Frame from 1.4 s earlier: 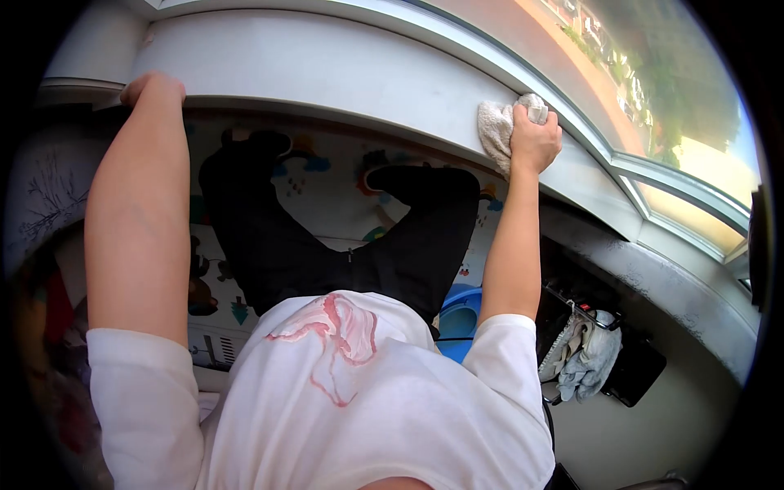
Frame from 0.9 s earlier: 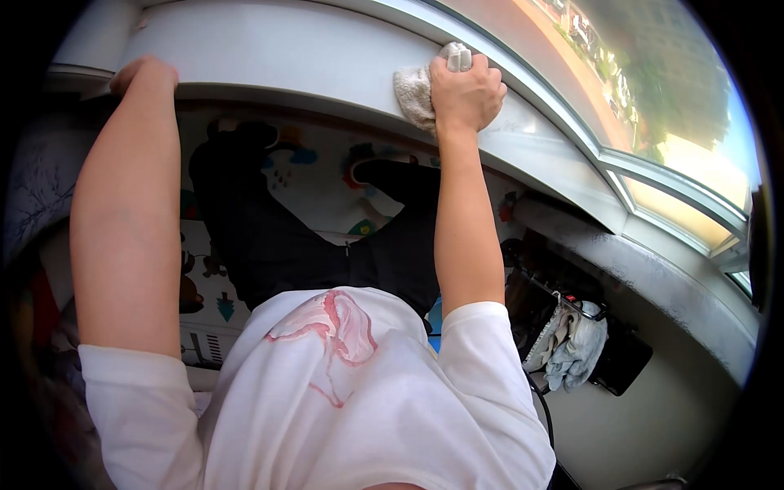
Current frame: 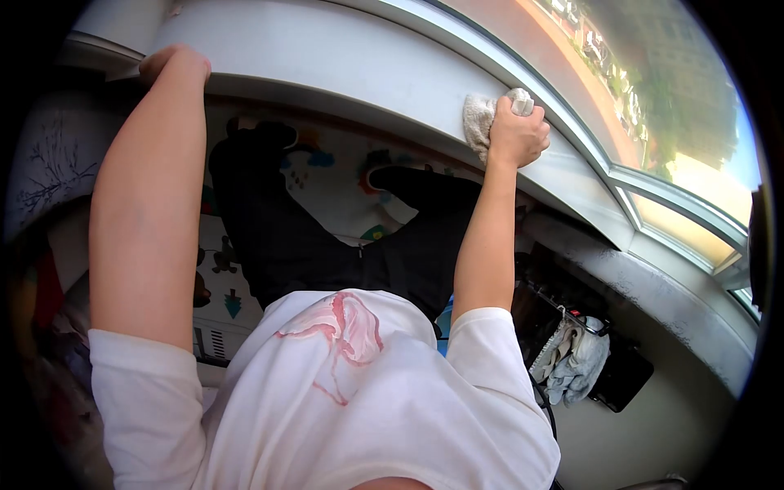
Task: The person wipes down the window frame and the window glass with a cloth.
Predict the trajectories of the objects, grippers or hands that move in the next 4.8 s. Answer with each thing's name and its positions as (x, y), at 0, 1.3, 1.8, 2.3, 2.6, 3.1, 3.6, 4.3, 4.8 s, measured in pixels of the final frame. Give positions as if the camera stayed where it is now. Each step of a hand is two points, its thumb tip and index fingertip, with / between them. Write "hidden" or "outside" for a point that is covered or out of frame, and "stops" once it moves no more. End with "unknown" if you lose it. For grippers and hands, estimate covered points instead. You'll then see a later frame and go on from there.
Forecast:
off-white cleaning cloth: (492, 120) (244, 43) (394, 75) (554, 175) (556, 175) (489, 132) (364, 56) (388, 85) (514, 162)
left hand: (158, 66)/(166, 61) (187, 66)/(171, 76) (178, 84)/(169, 85) (175, 88)/(170, 85) (178, 91)/(171, 88) (173, 88)/(168, 86) (167, 90)/(164, 88) (166, 63)/(165, 70) (157, 67)/(161, 66)
right hand: (506, 101)/(526, 113) (227, 28)/(239, 11) (400, 51)/(419, 39) (568, 159)/(579, 167) (573, 160)/(583, 172) (507, 123)/(526, 122) (311, 66)/(350, 24) (380, 101)/(386, 69) (502, 169)/(528, 148)

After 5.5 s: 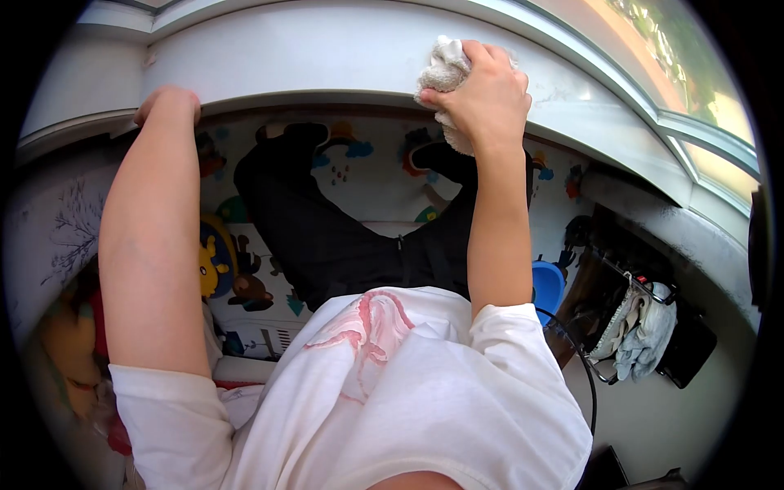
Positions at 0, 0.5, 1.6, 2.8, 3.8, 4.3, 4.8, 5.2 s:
off-white cleaning cloth: (451, 81) (505, 93) (434, 74) (457, 81) (423, 71) (394, 63) (418, 71) (338, 56)
right hand: (430, 94)/(464, 50) (481, 96)/(520, 59) (417, 85)/(441, 37) (429, 93)/(468, 48) (397, 82)/(436, 36) (363, 75)/(402, 32) (394, 79)/(422, 37) (314, 65)/(338, 27)

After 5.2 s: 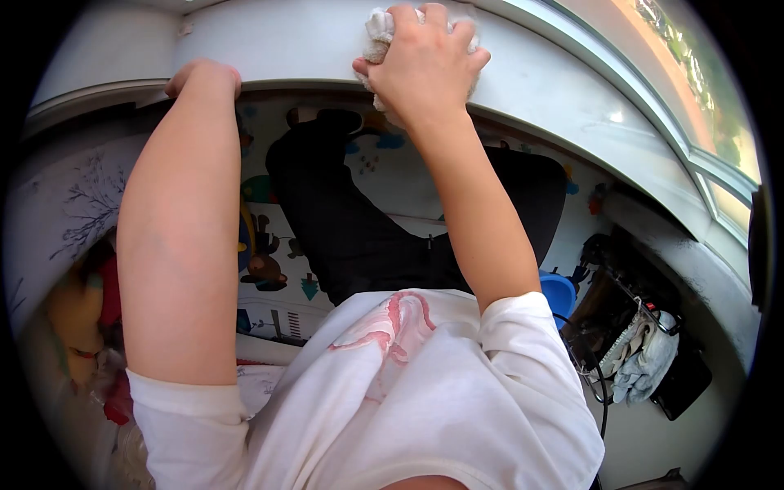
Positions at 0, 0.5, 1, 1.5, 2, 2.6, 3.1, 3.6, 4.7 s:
off-white cleaning cloth: (398, 51) (558, 90) (496, 62) (346, 61) (610, 148) (508, 83) (534, 105) (639, 160) (643, 154)
left hand: (216, 95)/(213, 89) (218, 98)/(215, 87) (219, 95)/(213, 89) (217, 97)/(209, 94) (216, 98)/(207, 97) (209, 101)/(201, 104) (206, 103)/(196, 111) (213, 101)/(203, 110) (215, 48)/(211, 8)
right hand: (372, 57)/(401, 20) (550, 67)/(581, 59) (489, 45)/(518, 31) (335, 79)/(326, 58) (610, 133)/(631, 134) (487, 76)/(512, 58) (511, 109)/(542, 92) (641, 145)/(661, 151) (647, 137)/(665, 146)

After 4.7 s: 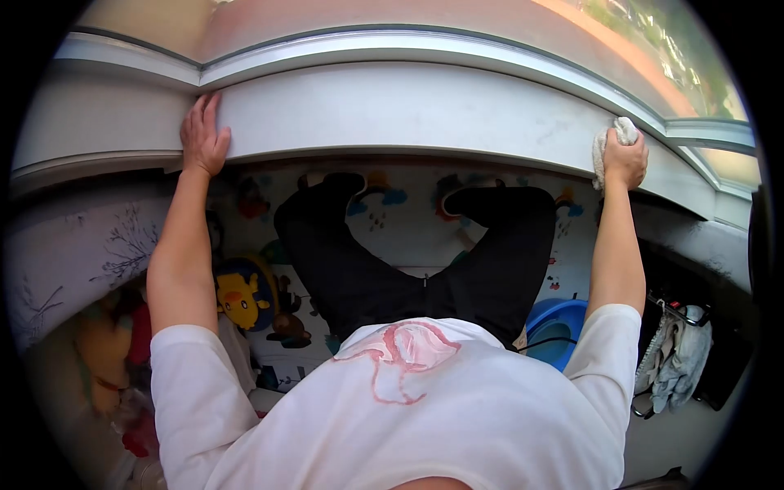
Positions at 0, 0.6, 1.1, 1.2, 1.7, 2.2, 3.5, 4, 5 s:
off-white cleaning cloth: (614, 147) (468, 100) (248, 121) (247, 120) (427, 132) (587, 137) (596, 155) (650, 169) (624, 144)
left hand: (224, 125)/(216, 93) (225, 127)/(217, 93) (226, 122)/(216, 91) (227, 121)/(216, 91) (225, 126)/(216, 93) (220, 126)/(216, 92) (236, 84)/(229, 97) (247, 84)/(238, 97) (250, 87)/(242, 102)
right hand: (612, 128)/(634, 130) (461, 85)/(488, 68) (233, 135)/(231, 117) (233, 138)/(229, 119) (420, 129)/(433, 100) (587, 124)/(607, 127) (594, 149)/(608, 140) (656, 152)/(666, 156) (622, 121)/(645, 138)

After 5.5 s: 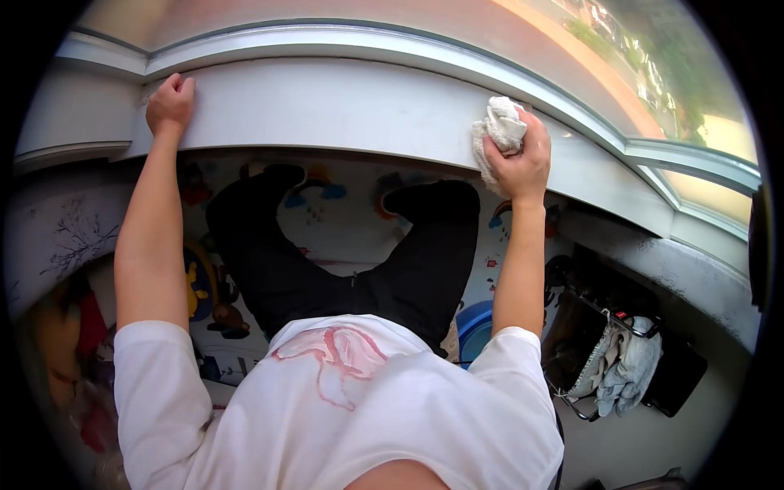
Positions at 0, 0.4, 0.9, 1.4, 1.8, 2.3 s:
off-white cleaning cloth: (499, 138) (532, 135) (510, 124) hidden outside hidden
right hand: (492, 132)/(521, 108) (529, 116)/(563, 134) (512, 112)/(549, 109) unknown

